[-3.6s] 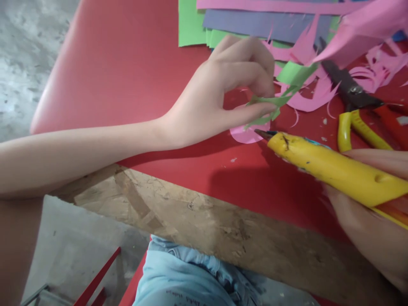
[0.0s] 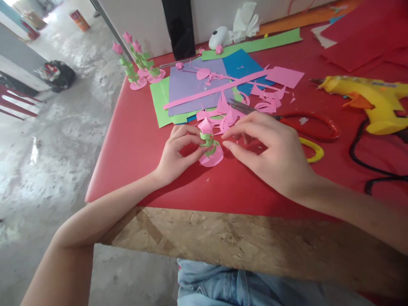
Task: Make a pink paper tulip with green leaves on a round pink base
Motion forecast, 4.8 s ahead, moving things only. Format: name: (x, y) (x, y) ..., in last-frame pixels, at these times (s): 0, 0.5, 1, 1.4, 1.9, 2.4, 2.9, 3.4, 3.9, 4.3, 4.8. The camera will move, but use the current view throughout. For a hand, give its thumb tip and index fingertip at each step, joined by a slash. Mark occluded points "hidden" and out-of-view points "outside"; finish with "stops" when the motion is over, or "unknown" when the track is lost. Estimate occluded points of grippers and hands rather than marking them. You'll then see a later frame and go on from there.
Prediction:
pink paper tulip with green spiral stem and round base: (208, 142) (207, 142) (208, 143) (208, 143) (207, 144) (210, 146) (210, 151) (209, 146) stops
left hand: (208, 148)/(205, 148) (209, 149)/(205, 149) (209, 149)/(207, 148) (210, 150)/(206, 147) (189, 154)/(190, 154) (181, 158)/(185, 159) (193, 149)/(195, 144) (202, 143)/(201, 131) (213, 150)/(205, 130) (217, 151)/(206, 133) (217, 153)/(205, 135)
right hand: (226, 141)/(222, 142) (207, 137)/(208, 136) (208, 136)/(209, 137) (209, 137)/(213, 139) (210, 140)/(212, 140) (216, 140)/(215, 138) (207, 146)/(208, 143) (207, 139)/(204, 139) stops

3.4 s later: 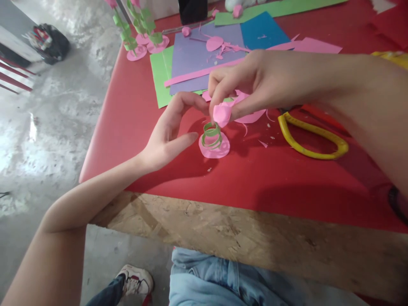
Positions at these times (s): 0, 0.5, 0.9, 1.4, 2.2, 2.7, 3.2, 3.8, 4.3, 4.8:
pink paper tulip with green spiral stem and round base: (215, 132) (214, 132) (214, 133) (214, 133) (215, 138) stops
left hand: (207, 126)/(206, 111) (219, 136)/(212, 112) (223, 138)/(212, 116) (223, 140)/(211, 118) (212, 148)/(204, 122) (216, 146)/(203, 130) (215, 141)/(205, 130) (214, 146)/(203, 130) (212, 140)/(205, 130) (209, 133)/(202, 129)
right hand: (213, 123)/(209, 123) (215, 124)/(209, 120) (214, 126)/(210, 122) (215, 126)/(209, 121) (214, 128)/(209, 125) (226, 123)/(217, 116) (239, 165)/(233, 157) (237, 165)/(230, 153) unknown

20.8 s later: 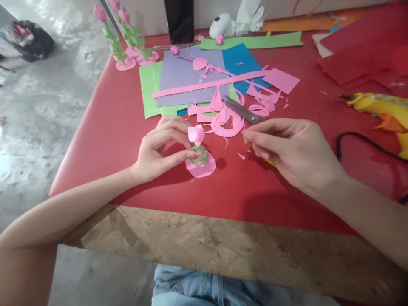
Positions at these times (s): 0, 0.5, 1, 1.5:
right hand: (241, 136)/(246, 135) (297, 79)/(288, 92) (290, 96)/(308, 39) (204, 148)/(199, 141)

